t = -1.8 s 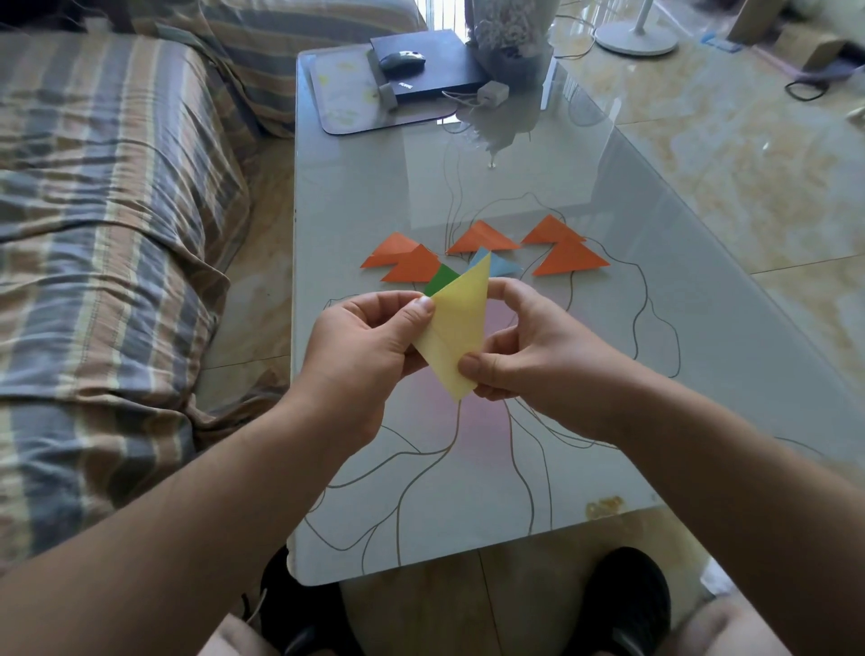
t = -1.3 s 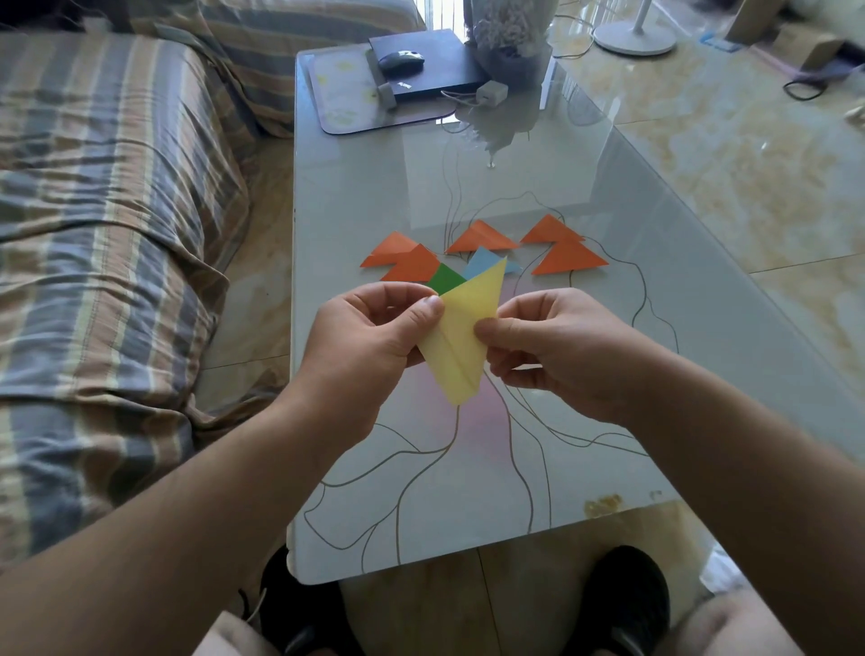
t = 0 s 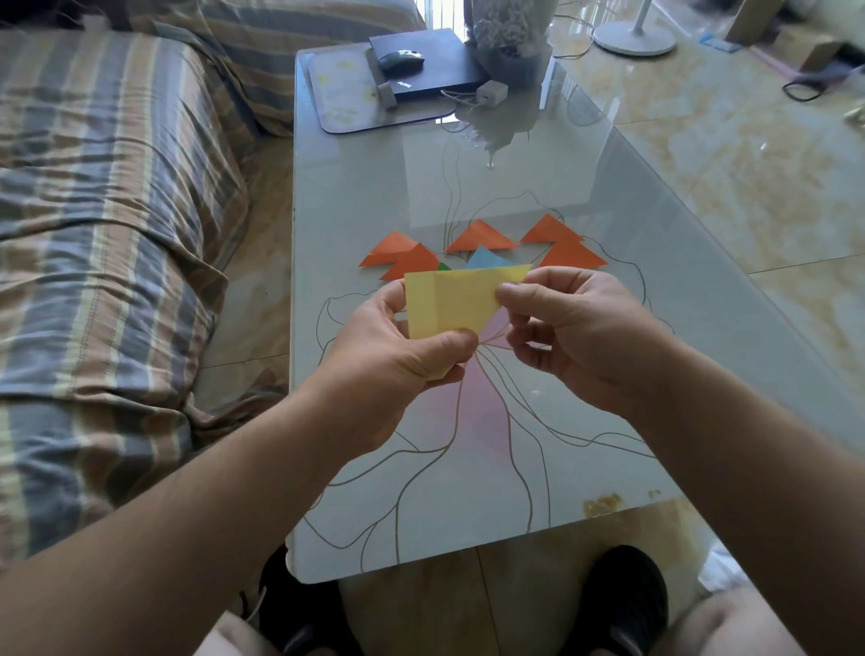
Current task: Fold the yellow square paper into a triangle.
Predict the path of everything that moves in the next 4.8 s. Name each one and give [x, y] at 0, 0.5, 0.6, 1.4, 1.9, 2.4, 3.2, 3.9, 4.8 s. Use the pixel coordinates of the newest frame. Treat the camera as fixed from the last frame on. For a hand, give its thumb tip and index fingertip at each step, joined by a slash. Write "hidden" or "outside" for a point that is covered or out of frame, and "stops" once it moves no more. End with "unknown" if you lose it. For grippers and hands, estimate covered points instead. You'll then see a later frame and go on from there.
yellow square paper: [453, 300] [438, 300] [447, 307] [471, 288] [468, 298] [465, 310] [457, 393] [482, 377] [472, 303]
left hand: [475, 334]/[448, 286] [454, 332]/[434, 289] [465, 344]/[446, 293] [459, 324]/[463, 331] [443, 308]/[435, 313] [410, 293]/[421, 294] [453, 331]/[459, 335] [466, 335]/[458, 325] [444, 349]/[461, 267]
right hand: [497, 288]/[516, 293] [534, 250]/[539, 258] [506, 278]/[507, 276] [465, 327]/[457, 333] [464, 338]/[460, 338] [463, 342]/[458, 337] [471, 322]/[471, 307] [494, 320]/[497, 290] [514, 292]/[521, 275]

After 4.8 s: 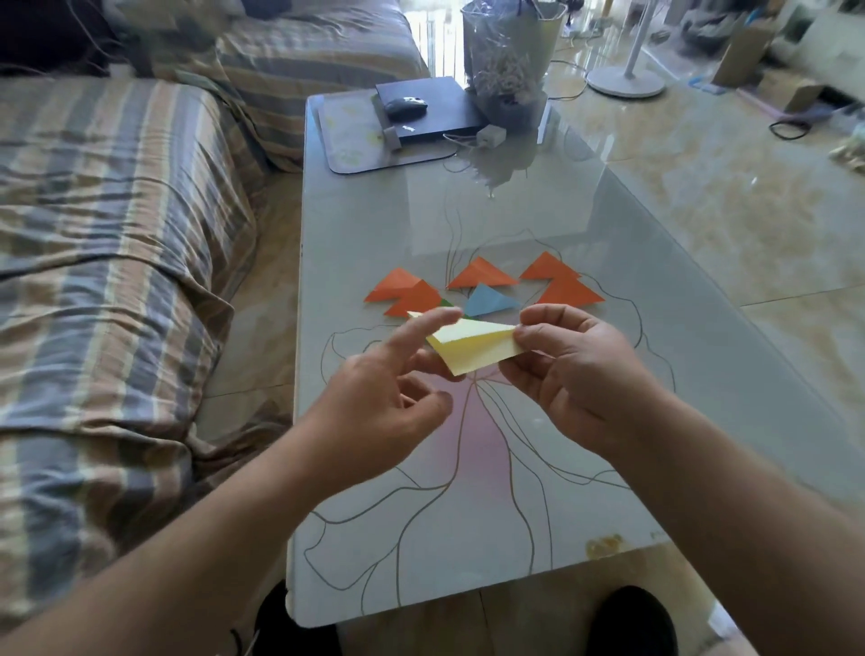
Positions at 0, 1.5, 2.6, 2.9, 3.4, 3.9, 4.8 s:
yellow square paper: [473, 345] [487, 376] [476, 291] [483, 287] [485, 292] [482, 294] [481, 301]
left hand: [446, 390]/[462, 312] [441, 380]/[473, 380] [455, 343]/[442, 316] [453, 339]/[441, 327] [455, 338]/[434, 335] [448, 336]/[431, 340] [450, 334]/[413, 308]
right hand: [513, 334]/[520, 318] [532, 404]/[494, 400] [506, 346]/[502, 327] [512, 329]/[514, 324] [510, 329]/[536, 348] [501, 331]/[532, 348] [503, 328]/[546, 301]

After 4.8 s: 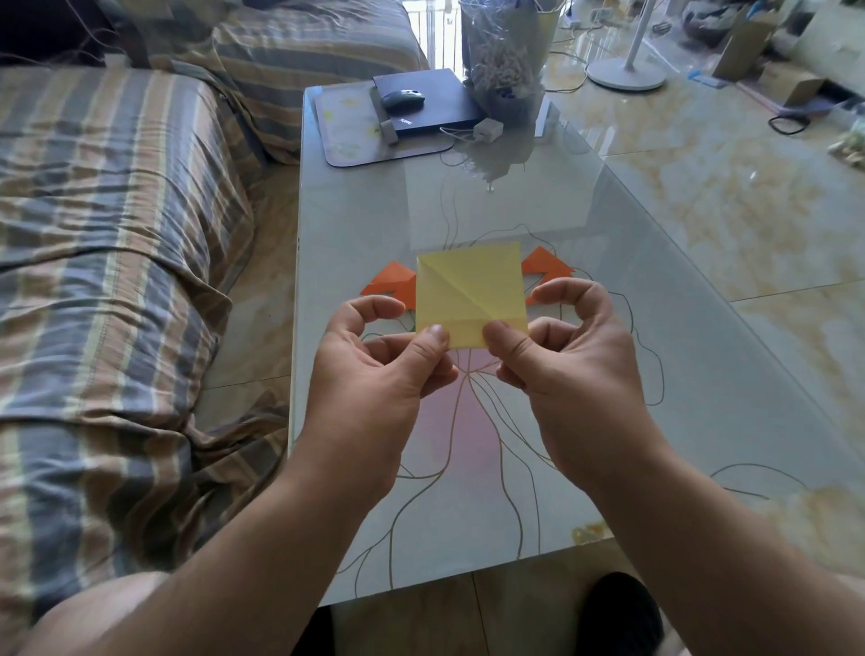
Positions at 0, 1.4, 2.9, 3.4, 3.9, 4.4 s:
yellow square paper: [470, 295] [449, 297] [443, 295] [453, 296] stops
left hand: [440, 327]/[405, 302] [453, 345]/[440, 329] [433, 337]/[429, 353] [461, 344]/[463, 358] [456, 345]/[458, 357] [440, 333]/[440, 347]
right hand: [492, 322]/[533, 295] [464, 347]/[460, 346] [482, 344]/[475, 367] [466, 346]/[471, 367] [474, 350]/[475, 365] [474, 344]/[477, 362]

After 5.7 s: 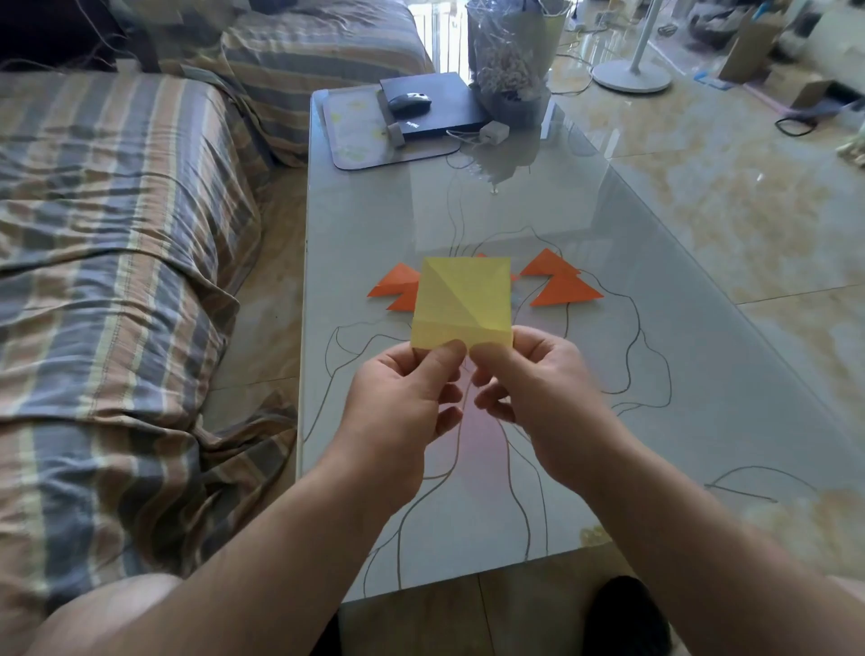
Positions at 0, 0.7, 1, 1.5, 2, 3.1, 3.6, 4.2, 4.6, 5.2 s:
yellow square paper: [464, 302] [442, 312] [446, 312] [492, 409] [491, 399] [484, 406] [481, 405] [495, 398] [492, 406] [485, 412]
left hand: [459, 340]/[458, 354] [438, 340]/[443, 341] [434, 340]/[430, 339] [463, 381]/[460, 354] [453, 373]/[456, 351] [463, 356]/[472, 340] [457, 349]/[467, 330] [470, 372]/[472, 334] [466, 370]/[471, 341] [459, 365]/[476, 347]
right hand: [473, 342]/[474, 363] [456, 356]/[462, 360] [465, 364]/[480, 332] [487, 349]/[498, 300] [493, 345]/[491, 342] [478, 349]/[473, 360] [480, 357]/[477, 346] [484, 351]/[484, 347] [482, 363]/[477, 356] [466, 362]/[481, 359]

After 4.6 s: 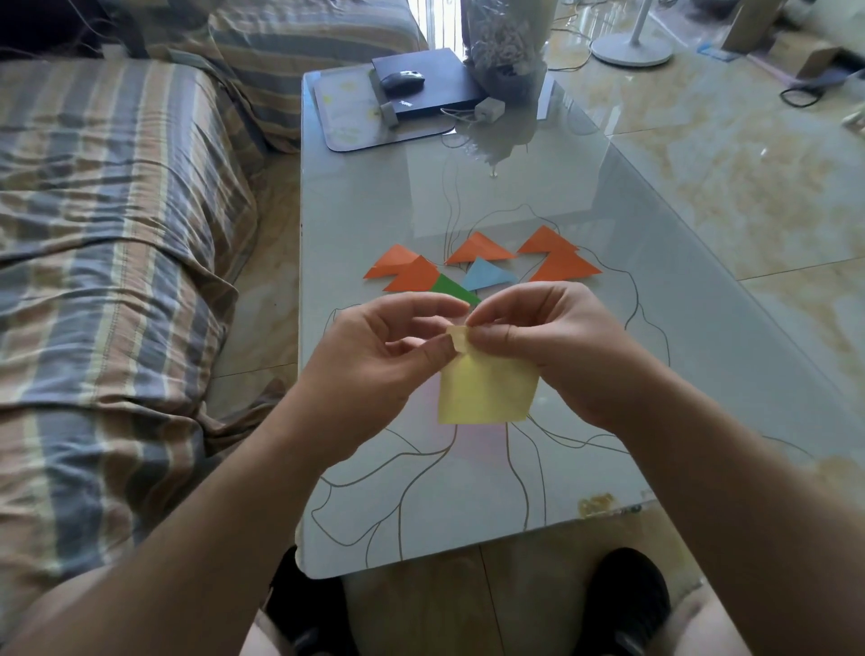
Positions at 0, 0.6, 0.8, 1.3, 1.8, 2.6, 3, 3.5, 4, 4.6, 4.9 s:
left hand: [459, 342]/[464, 313] [452, 337]/[470, 319] [454, 338]/[471, 314] [459, 340]/[471, 315] [459, 339]/[459, 314] [458, 343]/[447, 330] [465, 346]/[446, 318] [456, 339]/[449, 305] [462, 347]/[441, 296] [468, 345]/[447, 298] [465, 342]/[451, 299]
right hand: [476, 336]/[471, 329] [460, 335]/[475, 331] [468, 329]/[483, 332] [462, 327]/[477, 330] [475, 330]/[473, 321] [461, 341]/[466, 319] [472, 335]/[470, 321] [474, 333]/[475, 318] [474, 345]/[479, 356] [468, 333]/[472, 342] [471, 332]/[473, 341]

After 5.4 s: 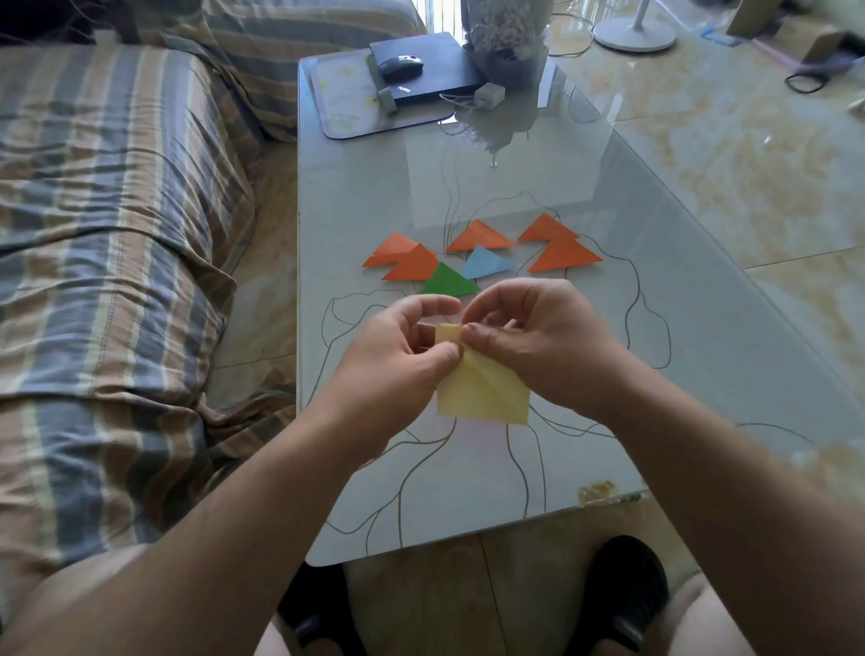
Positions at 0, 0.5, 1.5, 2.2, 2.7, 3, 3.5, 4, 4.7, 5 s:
yellow square paper: [481, 377] [446, 289] [475, 297] [481, 311] [479, 311] [480, 294] [482, 296] [480, 289] [464, 301] [458, 334]
left hand: [455, 344]/[462, 307] [414, 321]/[422, 317] [439, 317]/[437, 313] [457, 348]/[462, 341] [454, 346]/[458, 352] [448, 335]/[453, 338] [449, 336]/[456, 341] [448, 324]/[450, 345] [432, 326]/[436, 352] [437, 339]/[439, 354]
right hand: [462, 328]/[464, 323] [492, 343]/[469, 246] [495, 293]/[509, 304] [500, 301]/[513, 272] [500, 302]/[511, 271] [502, 282]/[519, 261] [459, 338]/[459, 348] [481, 317]/[487, 324] [540, 264]/[535, 249] [464, 335]/[464, 338]

